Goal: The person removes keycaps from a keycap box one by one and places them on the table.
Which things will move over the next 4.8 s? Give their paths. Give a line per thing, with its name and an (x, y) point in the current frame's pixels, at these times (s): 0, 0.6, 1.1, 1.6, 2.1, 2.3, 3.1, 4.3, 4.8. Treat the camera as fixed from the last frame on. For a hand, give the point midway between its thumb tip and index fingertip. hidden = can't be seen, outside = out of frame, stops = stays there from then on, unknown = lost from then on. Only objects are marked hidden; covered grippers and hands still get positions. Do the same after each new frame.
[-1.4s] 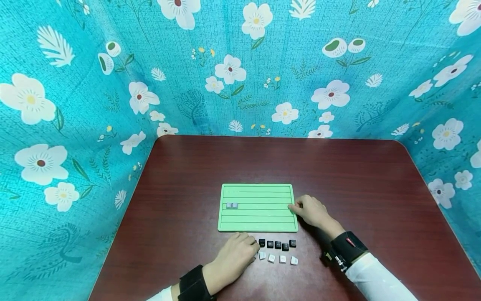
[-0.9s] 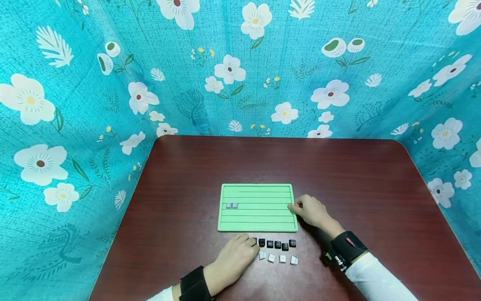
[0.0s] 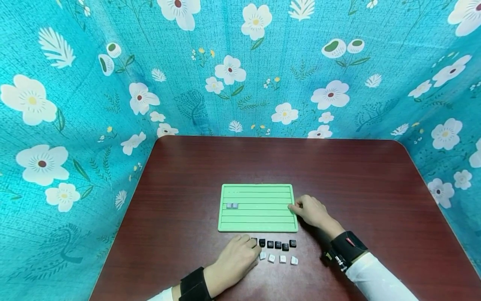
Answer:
left hand: (251, 255) (249, 245) (245, 236) (240, 227) (237, 219) (235, 214) (230, 206) stops

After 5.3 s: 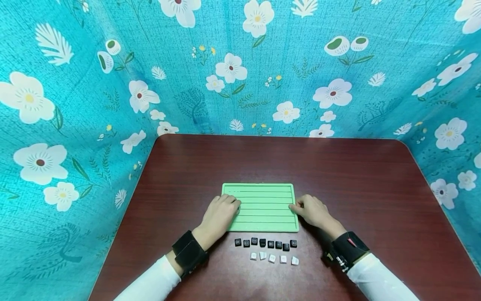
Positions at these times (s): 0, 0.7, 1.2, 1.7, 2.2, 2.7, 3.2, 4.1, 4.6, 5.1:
left hand: (232, 207) (236, 213) (237, 217) (238, 222) (240, 226) (240, 229) (240, 232) (241, 241) (241, 247) (242, 251)

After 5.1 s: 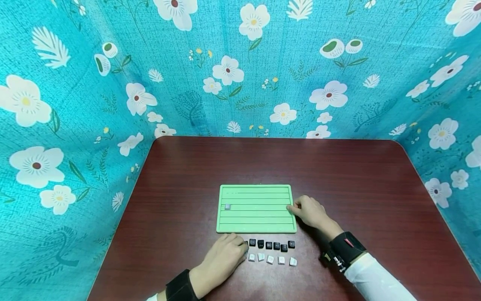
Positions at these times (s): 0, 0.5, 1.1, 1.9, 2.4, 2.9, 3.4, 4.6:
left hand: (240, 252) (240, 254) (240, 256) (243, 257) (241, 248) (238, 239) (236, 233) (229, 213)

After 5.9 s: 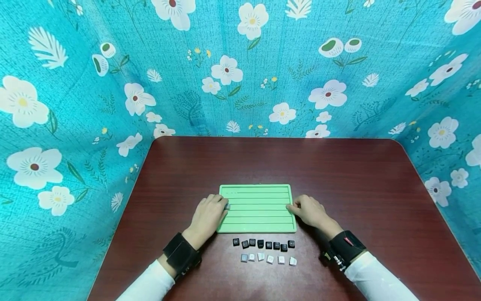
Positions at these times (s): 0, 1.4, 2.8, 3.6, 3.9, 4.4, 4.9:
light grey keycap: (228, 207) (227, 207) (230, 215) (231, 220) (231, 223) (232, 227) (232, 231)
left hand: (222, 207) (221, 206) (226, 214) (227, 220) (227, 221) (227, 225) (227, 231)

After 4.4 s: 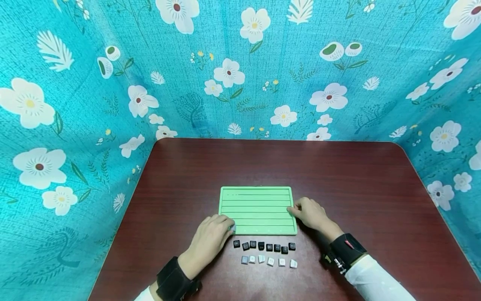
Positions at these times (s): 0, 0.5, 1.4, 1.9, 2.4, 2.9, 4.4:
light grey keycap: (233, 228) (233, 233) (235, 242) (235, 247) (235, 251) (236, 254) (236, 256)
left hand: (228, 227) (229, 232) (230, 241) (231, 246) (231, 249) (231, 252) (232, 253)

